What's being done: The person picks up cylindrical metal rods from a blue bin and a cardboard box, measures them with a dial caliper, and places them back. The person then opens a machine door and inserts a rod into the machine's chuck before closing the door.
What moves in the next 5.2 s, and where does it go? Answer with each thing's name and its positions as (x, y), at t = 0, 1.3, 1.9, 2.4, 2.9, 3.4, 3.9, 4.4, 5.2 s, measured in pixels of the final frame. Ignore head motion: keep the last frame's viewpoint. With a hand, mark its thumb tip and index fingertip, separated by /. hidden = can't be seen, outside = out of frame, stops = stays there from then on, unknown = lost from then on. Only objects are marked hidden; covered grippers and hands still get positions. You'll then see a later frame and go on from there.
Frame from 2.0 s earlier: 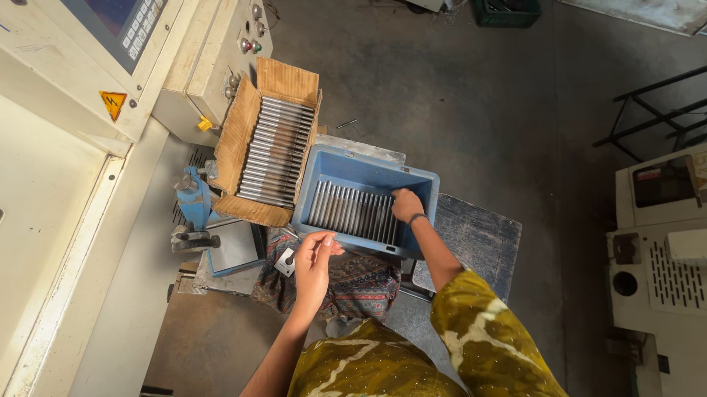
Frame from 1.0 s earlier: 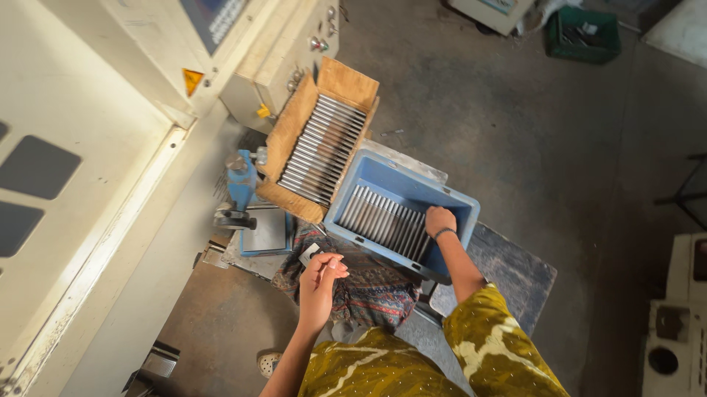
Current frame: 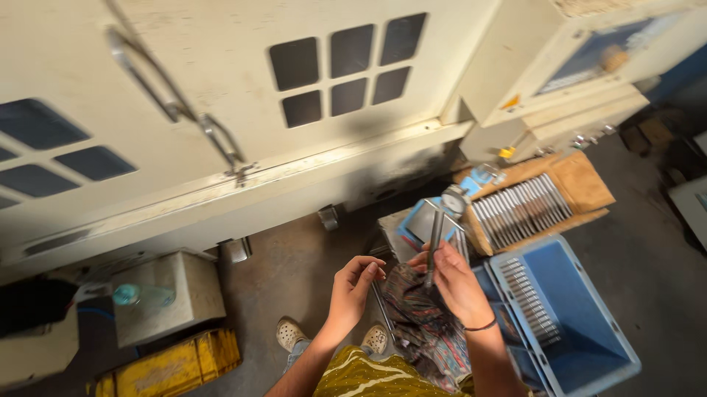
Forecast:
cylindrical steel rod: (434, 248) (267, 238) (279, 238) (280, 237) (274, 236) (267, 236) stops
left hand: (376, 265)/(383, 264) (245, 257)/(240, 254) (260, 258)/(261, 254) (256, 259)/(254, 254) (248, 259)/(246, 253) (242, 256)/(241, 248) (241, 258)/(239, 250) (246, 259)/(242, 250) (238, 260)/(237, 253)
right hand: (438, 252)/(424, 251) (280, 233)/(258, 227) (290, 235)/(271, 227) (286, 239)/(274, 227) (287, 230)/(267, 228) (279, 229)/(259, 228) stops

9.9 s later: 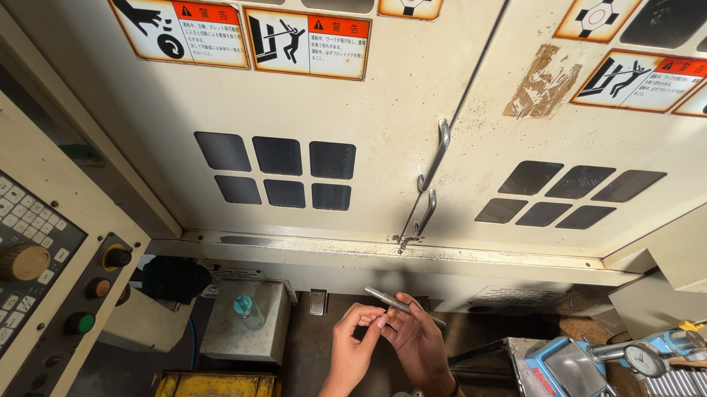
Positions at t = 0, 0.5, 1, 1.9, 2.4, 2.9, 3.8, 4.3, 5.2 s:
cylindrical steel rod: (405, 307) (411, 312) (412, 317) (432, 327) (426, 324) (422, 324) (417, 324) (415, 324) (422, 320)
left hand: (382, 318)/(383, 312) (386, 323)/(388, 316) (385, 328)/(388, 324) (395, 329)/(403, 331) (401, 338)/(404, 324) (398, 334)/(401, 327) (394, 328)/(390, 328) (392, 329)/(388, 329) (404, 331)/(402, 323)
right hand: (415, 306)/(398, 296) (421, 311)/(404, 300) (423, 316)/(407, 305) (447, 325)/(427, 315) (441, 323)/(423, 313) (436, 322)/(418, 313) (431, 325)/(415, 314) (429, 326)/(412, 315) (430, 321)/(418, 309)

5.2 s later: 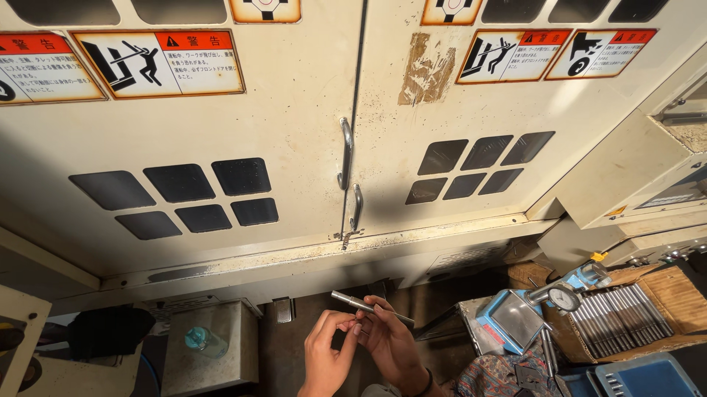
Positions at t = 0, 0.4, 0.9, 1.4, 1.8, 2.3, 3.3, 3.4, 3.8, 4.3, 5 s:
cylindrical steel rod: (372, 309) (380, 297) (395, 304) (399, 306) (401, 306) (361, 297) (244, 337) (242, 335) (236, 331) (250, 319) (320, 284)
left hand: (357, 325)/(353, 317) (365, 315)/(361, 307) (378, 321)/(375, 314) (381, 322)/(376, 317) (382, 324)/(380, 318) (340, 323)/(342, 317) (239, 367)/(232, 374) (238, 362)/(231, 368) (230, 358)/(220, 372) (249, 348)/(238, 355) (310, 311)/(301, 307)
right hand: (380, 308)/(367, 299) (388, 295)/(373, 289) (403, 302)/(388, 296) (407, 304)/(393, 299) (407, 303)/(393, 301) (368, 293)/(352, 292) (249, 327)/(231, 336) (247, 324)/(230, 333) (240, 322)/(224, 331) (257, 309)/(240, 316) (328, 281)/(313, 280)

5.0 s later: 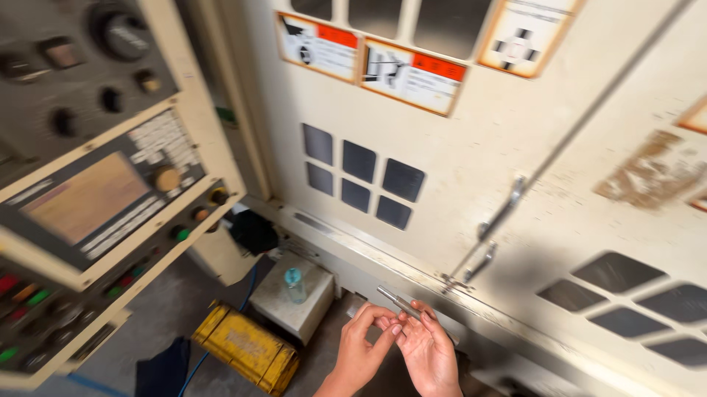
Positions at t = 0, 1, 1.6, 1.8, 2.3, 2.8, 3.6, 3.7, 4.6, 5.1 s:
cylindrical steel rod: (418, 313) outside (500, 391) (492, 385) (473, 372) (475, 380) (473, 391) (473, 390) outside outside
left hand: (397, 327)/(392, 318) (483, 392)/(484, 384) (471, 385)/(472, 380) (461, 377)/(463, 375) (447, 373)/(442, 365) (447, 384)/(446, 375) (439, 386)/(442, 387) (442, 390)/(443, 386) outside/(441, 394) outside/(460, 389)
right hand: (427, 316)/(415, 305) outside/(512, 385) outside/(499, 378) (499, 392)/(491, 373) (477, 378)/(470, 361) (479, 385)/(470, 368) (478, 395)/(468, 379) (478, 395)/(469, 379) outside/(468, 385) outside/(482, 386)

